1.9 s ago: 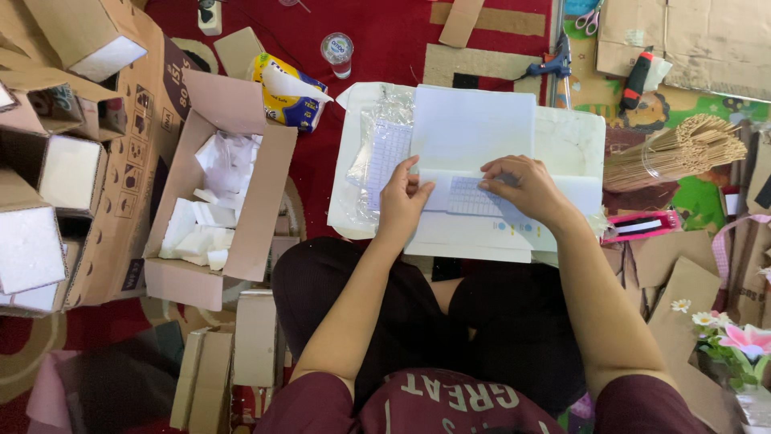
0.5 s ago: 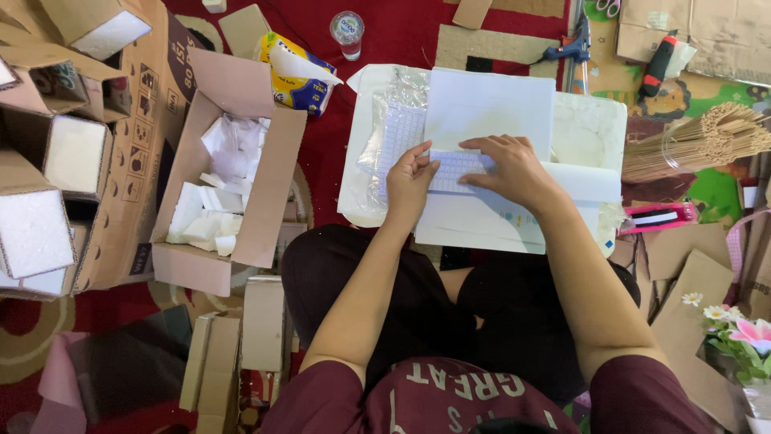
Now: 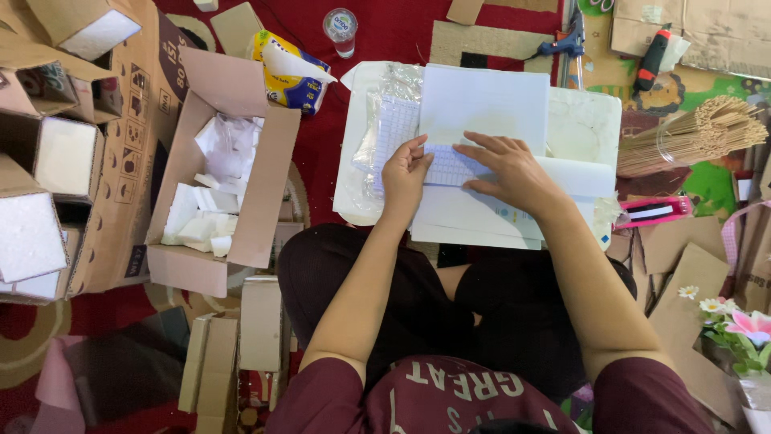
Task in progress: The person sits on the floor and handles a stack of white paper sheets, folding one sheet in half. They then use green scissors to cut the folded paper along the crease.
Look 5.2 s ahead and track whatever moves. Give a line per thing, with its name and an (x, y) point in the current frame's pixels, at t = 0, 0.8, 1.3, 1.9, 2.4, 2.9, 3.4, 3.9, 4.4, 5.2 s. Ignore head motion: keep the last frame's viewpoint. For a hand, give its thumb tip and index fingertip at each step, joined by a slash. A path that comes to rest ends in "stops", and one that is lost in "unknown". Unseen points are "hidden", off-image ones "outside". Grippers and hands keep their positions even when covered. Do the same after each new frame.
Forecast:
left hand: (428, 156)/(424, 136) (428, 152)/(421, 128) (427, 151)/(423, 129) (429, 148)/(425, 128) (424, 143)/(421, 124) (447, 173)/(451, 146) (474, 203)/(449, 168) (476, 205)/(443, 168) (478, 209)/(440, 146) (477, 205)/(439, 141)
right hand: (464, 188)/(456, 150) (483, 189)/(479, 149) (486, 186)/(483, 150) (464, 172)/(466, 138) (449, 179)/(446, 150) (452, 178)/(448, 148) (451, 171)/(446, 145) stops

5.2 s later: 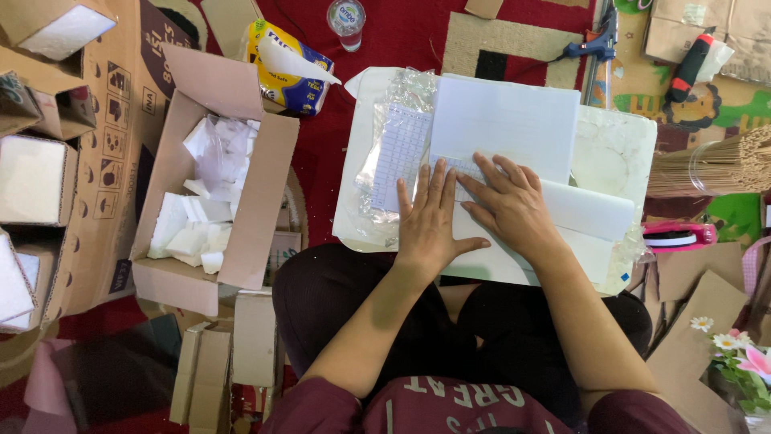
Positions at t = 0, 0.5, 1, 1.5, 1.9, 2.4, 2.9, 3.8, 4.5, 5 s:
left hand: (492, 246)/(453, 171) (437, 197)/(442, 175) (440, 189)/(441, 176) (438, 192)/(440, 180) (423, 187)/(427, 172) (440, 204)/(447, 182) (432, 206)/(444, 183) (445, 192)/(450, 179) stops
right hand: (465, 205)/(461, 179) (465, 204)/(462, 176) (466, 206)/(463, 174) (469, 204)/(465, 179) (469, 207)/(464, 178) (471, 207)/(463, 181) (471, 206)/(465, 176) (508, 217)/(505, 181) (510, 216)/(503, 186) (509, 217)/(501, 190)

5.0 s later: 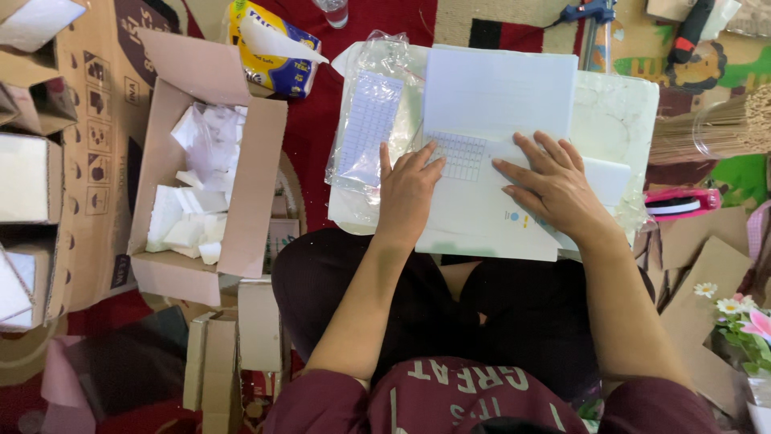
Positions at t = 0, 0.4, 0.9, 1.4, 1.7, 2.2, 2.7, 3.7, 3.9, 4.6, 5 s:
left hand: (438, 173)/(445, 160) (420, 164)/(433, 142) (424, 165)/(434, 144) (445, 173)/(461, 147) (445, 176)/(465, 151) (443, 178)/(470, 153) (449, 178)/(474, 149) (478, 186)/(472, 151) (486, 190)/(474, 151) stops
right hand: (506, 192)/(497, 165) (506, 191)/(498, 166) (507, 193)/(497, 165) (507, 191)/(498, 165) (507, 191)/(498, 165) (496, 186)/(494, 157) (496, 184)/(499, 149) (526, 192)/(552, 144) (573, 174)/(611, 132) (606, 172)/(618, 157) (568, 164)/(580, 156)

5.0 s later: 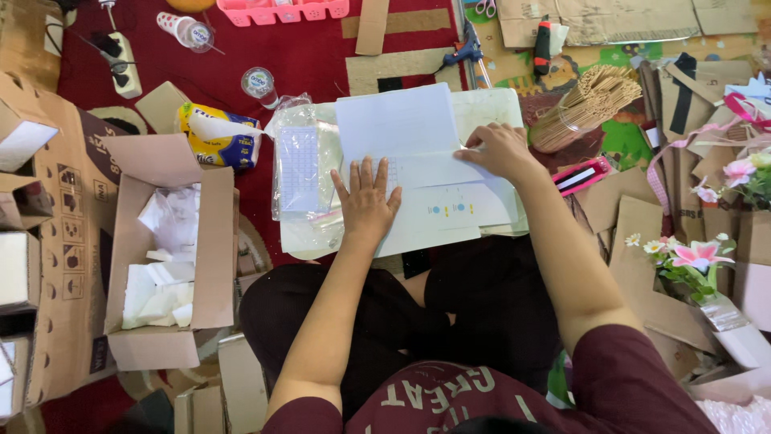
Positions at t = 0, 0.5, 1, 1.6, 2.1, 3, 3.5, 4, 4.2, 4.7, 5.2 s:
left hand: (401, 189)/(384, 162) (401, 188)/(384, 162) (400, 188)/(390, 161) (418, 181)/(401, 156) (425, 182)/(406, 153) (434, 188)/(415, 152) (433, 188)/(415, 153) (435, 188)/(415, 153) (434, 192)/(417, 154) (438, 192)/(416, 154) (408, 169)/(407, 156)
right hand: (458, 156)/(469, 149) (487, 155)/(491, 150) (490, 159)/(501, 134) (448, 172)/(450, 144) (467, 170)/(470, 140) (479, 185)/(463, 164) (485, 174)/(464, 159) (489, 172)/(467, 154) (509, 166)/(490, 146) (410, 202)/(415, 157) (473, 167)/(482, 152)

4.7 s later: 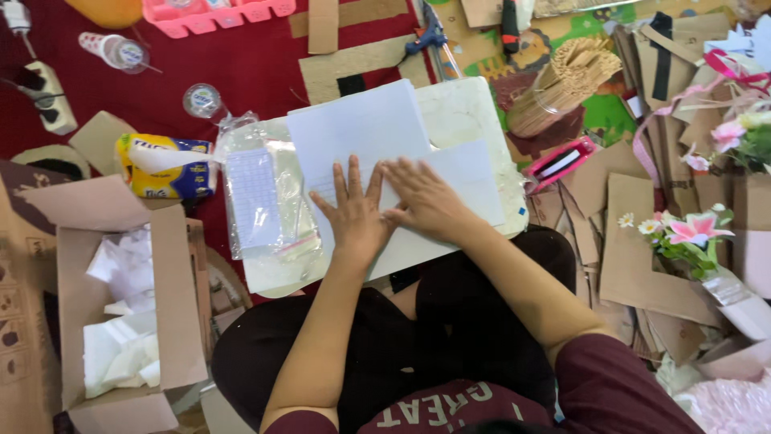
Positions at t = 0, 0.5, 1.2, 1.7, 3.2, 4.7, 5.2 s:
white printed paper sheet: (413, 199) (413, 204) (409, 197) (413, 209) (410, 159) (366, 199) (358, 203)
green-handled scissors: hidden hidden (468, 225) (468, 225) (468, 225) (468, 225) (435, 195)
left hand: (410, 207)/(381, 166) (375, 183)/(373, 168) (365, 198)/(368, 196) (366, 205)/(367, 202) (385, 202)/(381, 172) (416, 260)/(405, 254) (402, 275)/(409, 283)
right hand: (380, 221)/(380, 169) (446, 171)/(455, 153) (381, 183)/(382, 176) (451, 130)/(448, 128) (370, 165)/(339, 139) (429, 207)/(436, 182) (462, 209)/(485, 190)

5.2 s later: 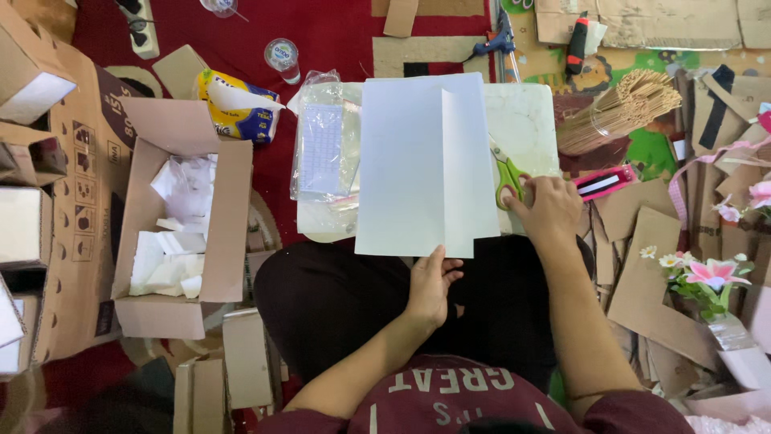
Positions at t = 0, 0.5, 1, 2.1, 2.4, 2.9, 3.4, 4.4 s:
white printed paper sheet: (416, 172) (430, 181) (427, 169) (435, 172) (435, 170) (433, 171) (433, 172) (432, 179)
green-handled scissors: (505, 169) (528, 157) (597, 203) (496, 271) (495, 271) (495, 273) (494, 275) (490, 270)
left hand: (442, 246)/(445, 255) (461, 252)/(463, 258) (461, 240)/(467, 234) (474, 239)/(479, 252) (472, 241)/(476, 255) (473, 242)/(478, 252) (470, 242)/(476, 256) (467, 250)/(464, 264)
right hand: (507, 200)/(532, 187) (531, 185)/(548, 176) (583, 239)/(573, 217) (494, 312)/(475, 315) (490, 310)/(472, 312) (486, 310)/(476, 313) (486, 310)/(480, 316) (479, 306)/(479, 313)

